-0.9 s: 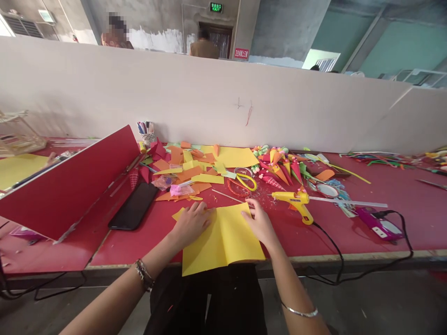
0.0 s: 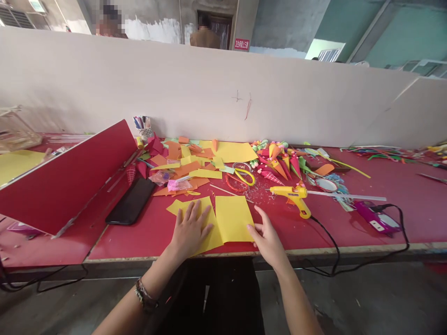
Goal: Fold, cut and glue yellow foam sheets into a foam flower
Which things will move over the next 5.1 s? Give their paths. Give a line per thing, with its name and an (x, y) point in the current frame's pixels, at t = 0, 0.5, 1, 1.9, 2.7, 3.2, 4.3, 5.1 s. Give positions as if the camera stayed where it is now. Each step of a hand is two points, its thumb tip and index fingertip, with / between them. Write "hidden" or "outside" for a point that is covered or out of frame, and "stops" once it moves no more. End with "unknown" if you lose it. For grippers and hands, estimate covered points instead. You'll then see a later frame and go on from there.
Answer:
yellow sheet with diagonal creases: (235, 219) (251, 212) (231, 232) (228, 226) (226, 228) (226, 226) (223, 220) (222, 219)
plain yellow rectangular sheet: (202, 226) (197, 224) (190, 219) stops
left hand: (209, 224)/(210, 208) (203, 223)/(204, 206) (201, 232)/(209, 210) unknown
right hand: (251, 224)/(256, 207) (269, 224)/(270, 213) (254, 221)/(245, 222) (247, 236)/(233, 233) (246, 239)/(229, 238) (242, 234)/(237, 240) (230, 216)/(231, 221) (230, 214)/(231, 218)

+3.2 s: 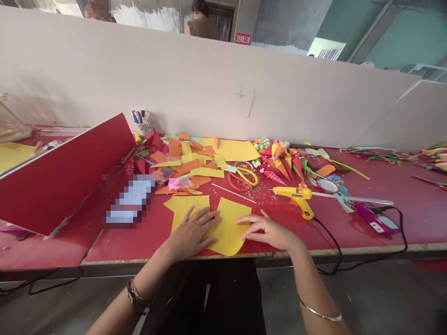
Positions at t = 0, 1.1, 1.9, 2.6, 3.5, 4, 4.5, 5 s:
yellow sheet with diagonal creases: (230, 226) (226, 220) (225, 219) (224, 220) (224, 219) (224, 219) (227, 217) (228, 217)
left hand: (216, 239)/(224, 218) (222, 232)/(223, 200) (219, 233)/(224, 208) (213, 245)/(223, 213) (210, 247)/(224, 231) (209, 248)/(224, 229) stops
right hand: (246, 235)/(241, 241) (233, 216)/(233, 221) (232, 214)/(234, 218) (232, 213)/(233, 217) (232, 213)/(233, 217) (232, 213)/(233, 215) (224, 253)/(214, 246) (233, 253)/(227, 236)

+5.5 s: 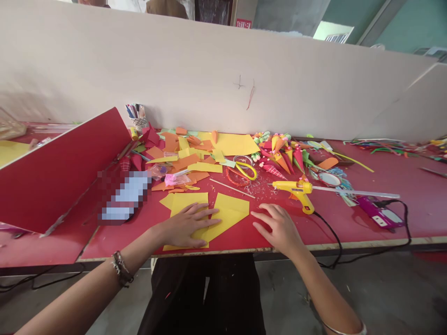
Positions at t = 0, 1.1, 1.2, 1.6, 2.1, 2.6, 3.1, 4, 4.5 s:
yellow sheet with diagonal creases: hidden (226, 210) (230, 210) (212, 230) (212, 231) (209, 222) stops
right hand: (257, 223)/(252, 213) (241, 214)/(236, 202) (244, 219)/(241, 199) (234, 229)/(219, 223) (224, 240)/(210, 228) (215, 233)/(215, 235) (214, 227)/(214, 224) (216, 226)/(213, 210) (206, 248)/(200, 237)

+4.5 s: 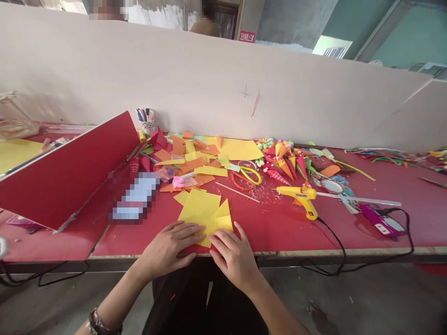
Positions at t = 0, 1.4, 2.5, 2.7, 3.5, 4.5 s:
left hand: (192, 252)/(206, 237) (188, 250)/(199, 235) (146, 189)/(147, 185) (145, 182)/(144, 180) (209, 223)/(214, 221) (215, 224)/(216, 218)
right hand: (214, 249)/(208, 238) (225, 245)/(218, 232) (229, 222)/(220, 217) (230, 219)/(224, 222) (226, 204)/(222, 209) (229, 214)/(228, 203)

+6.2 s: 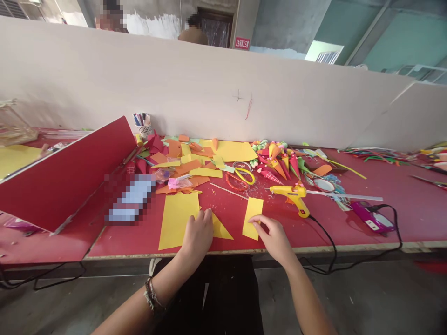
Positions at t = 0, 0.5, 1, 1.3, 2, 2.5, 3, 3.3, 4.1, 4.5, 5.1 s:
yellow sheet with diagonal creases: (219, 228) (221, 226) (215, 217) (214, 216) (215, 229) (213, 220) stops
narrow yellow strip: (253, 218) (213, 205) (180, 162) (183, 165) stops
left hand: (207, 224)/(210, 222) (212, 202)/(209, 185) (183, 177)/(171, 155) (192, 222)/(217, 203) (202, 240)/(208, 236) (200, 226)/(193, 232) (198, 223)/(200, 219) (197, 228)/(210, 220) (190, 232)/(209, 221) (189, 234)/(209, 221) (204, 245)/(216, 217)
right hand: (254, 222)/(248, 224) (222, 217)/(223, 199) (222, 223)/(222, 200) (230, 221)/(222, 219) (234, 236)/(225, 235) (226, 221)/(230, 228) (227, 219)/(230, 226) (227, 219)/(229, 225) (204, 249)/(199, 234) (232, 240)/(226, 230) (217, 255)/(216, 228)

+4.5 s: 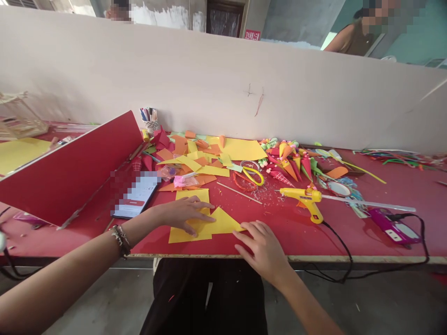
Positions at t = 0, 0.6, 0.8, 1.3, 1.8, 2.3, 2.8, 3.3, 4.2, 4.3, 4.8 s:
yellow sheet with diagonal creases: (221, 222) (220, 224) (224, 239) (220, 247) (222, 233) (211, 234) (212, 222) (212, 226) (215, 187) (210, 180) (222, 178)
left hand: (194, 235)/(215, 223) (210, 247)/(223, 219) (218, 255)/(228, 223) (217, 223)/(214, 232) (191, 204)/(193, 207) (212, 223)/(203, 230) (198, 214)/(194, 219) (206, 216)/(201, 219) (212, 184)/(217, 170) (212, 178)/(215, 167) (211, 180)/(217, 172)
right hand: (239, 244)/(233, 233) (223, 259)/(223, 230) (235, 255)/(228, 246) (230, 227)/(234, 241) (236, 220)/(239, 233) (221, 222)/(218, 227) (253, 206)/(247, 210) (214, 216)/(216, 222) (222, 189)/(218, 192) (217, 192)/(216, 180) (229, 168)/(228, 174)

